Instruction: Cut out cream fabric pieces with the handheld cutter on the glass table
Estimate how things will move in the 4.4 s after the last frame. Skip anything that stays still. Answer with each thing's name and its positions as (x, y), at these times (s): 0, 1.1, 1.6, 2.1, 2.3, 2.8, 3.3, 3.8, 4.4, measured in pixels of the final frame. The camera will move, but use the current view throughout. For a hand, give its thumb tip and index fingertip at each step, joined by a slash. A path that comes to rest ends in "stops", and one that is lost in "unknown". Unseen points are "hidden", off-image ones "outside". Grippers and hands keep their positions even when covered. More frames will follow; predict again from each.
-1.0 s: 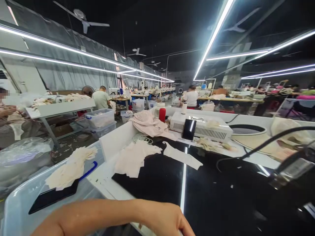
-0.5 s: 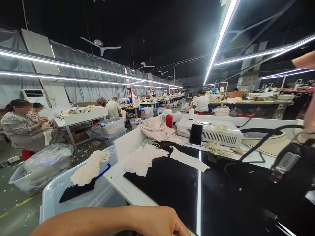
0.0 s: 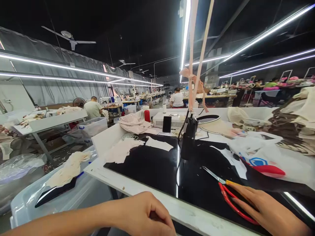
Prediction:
cream fabric piece: hidden hidden (179, 227) (142, 167) (149, 145) (157, 142) stops
right hand: (232, 194)/(224, 184) (221, 198)/(214, 192) outside/(174, 212) (151, 183)/(159, 191) (159, 154)/(162, 161) (174, 150)/(168, 149) (171, 150)/(167, 149) (167, 151)/(168, 149) (156, 160)/(155, 159)

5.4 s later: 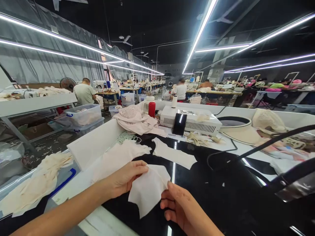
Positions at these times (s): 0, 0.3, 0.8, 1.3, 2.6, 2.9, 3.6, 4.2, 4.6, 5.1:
black handheld cutter: (293, 189) (293, 189) (293, 189) (293, 189) (293, 189) (293, 189) (240, 161) (233, 161) (235, 160) (240, 159)
cream fabric piece: (149, 187) (154, 194) (153, 198) (155, 205) (171, 224) (175, 234) (165, 225) (162, 222) (159, 220) (161, 222)
left hand: (152, 168)/(144, 171) (159, 172)/(156, 184) (162, 176)/(151, 184) (167, 193)/(162, 196) (176, 214)/(181, 216) (183, 227)/(187, 229) (185, 221)/outside (187, 222)/outside (185, 223)/outside (189, 231)/(191, 218)
right hand: (166, 183)/(161, 194) (167, 189)/(166, 198) (167, 197)/(170, 207) (174, 188)/(168, 194) unknown

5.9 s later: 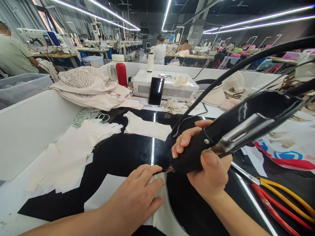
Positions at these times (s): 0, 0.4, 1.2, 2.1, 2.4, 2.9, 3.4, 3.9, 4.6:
black handheld cutter: (235, 133) (236, 134) (235, 135) (227, 136) (224, 139) (263, 147) (313, 188) (303, 192) (314, 211)
cream fabric piece: (134, 202) (131, 203) (130, 201) (130, 201) (131, 201) (130, 189) (127, 185) stops
left hand: (165, 192)/(164, 185) (160, 196)/(165, 190) (161, 196)/(168, 189) (162, 195)/(168, 188) (163, 194)/(167, 187) (145, 176)/(156, 172) (181, 231)/(180, 209) (181, 229)/(176, 207) (174, 222)/(171, 211)
right hand: (201, 149)/(198, 125) (201, 153)/(199, 128) (204, 146)/(203, 126) (192, 148)/(195, 130) (192, 154)/(194, 131) (237, 154)/(230, 130) unknown

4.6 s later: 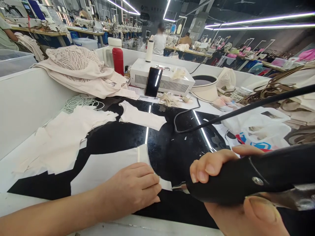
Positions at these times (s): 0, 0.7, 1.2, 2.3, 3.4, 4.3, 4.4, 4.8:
black handheld cutter: (271, 176) (240, 156) (241, 159) (246, 175) (258, 139) (243, 143) (241, 142) (230, 141)
cream fabric piece: (119, 168) (121, 169) (121, 170) (122, 170) (144, 182) (135, 185) stops
left hand: (161, 198)/(160, 190) (159, 194)/(153, 195) (159, 195)/(152, 195) (158, 192)/(150, 198) (137, 183)/(142, 191) (151, 185)/(155, 171) (151, 185)/(156, 171) (151, 184)/(166, 172)
right hand: (275, 211)/(239, 153) (224, 166)/(217, 137) (220, 164)/(219, 140) (234, 193)/(225, 150) (223, 146)/(219, 127) (214, 153)/(208, 130) (212, 154)/(206, 135) (201, 154)/(192, 140)

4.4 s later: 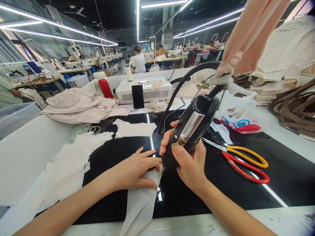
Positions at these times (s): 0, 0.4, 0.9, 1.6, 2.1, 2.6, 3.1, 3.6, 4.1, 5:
black handheld cutter: (190, 130) (185, 131) (193, 130) (194, 136) (194, 140) (196, 138) (204, 148) (209, 155) (180, 145) (161, 124)
cream fabric piece: (142, 195) (142, 197) (142, 197) (141, 203) (139, 203) (132, 196) (132, 194) (132, 199) (133, 203) (136, 202)
left hand: (156, 191)/(158, 176) (156, 190)/(167, 174) (156, 190)/(158, 179) (155, 194)/(162, 179) (152, 187)/(154, 174) (132, 179)/(143, 184) (142, 167)/(151, 167) (139, 170)/(147, 170) (138, 176)/(147, 172) (141, 176)/(148, 175)
right hand: (171, 144)/(172, 131) (163, 146)/(166, 138) (169, 142)/(174, 128) (170, 152)/(173, 133) (170, 160)/(171, 137) (170, 155)/(171, 134) (177, 171)/(174, 144) (188, 177)/(183, 148) (167, 154)/(174, 133) (145, 134)/(152, 123)

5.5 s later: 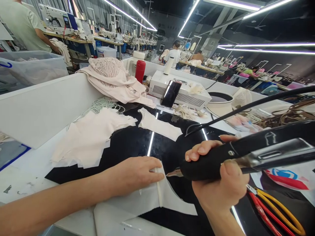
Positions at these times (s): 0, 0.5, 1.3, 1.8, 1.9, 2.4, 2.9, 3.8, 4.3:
black handheld cutter: (256, 152) (266, 158) (256, 160) (255, 162) (265, 168) (295, 183) (310, 208) (281, 187) (277, 181)
cream fabric piece: (142, 195) (141, 195) (142, 193) (142, 194) (142, 194) (142, 193) (139, 185) stops
left hand: (153, 176)/(160, 178) (152, 172)/(160, 177) (155, 187)/(163, 190) (154, 187)/(163, 191) (155, 188)/(163, 192) (151, 185)/(161, 192) (171, 204)/(176, 206) (160, 207)/(175, 207) (161, 205)/(170, 209)
right hand: (222, 154)/(223, 140) (231, 158)/(233, 143) (232, 169)/(228, 149) (232, 172)/(230, 153) (240, 177)/(235, 156) (273, 198)/(261, 168) (291, 228)/(278, 189) (270, 213)/(254, 176) (268, 204)/(255, 169)

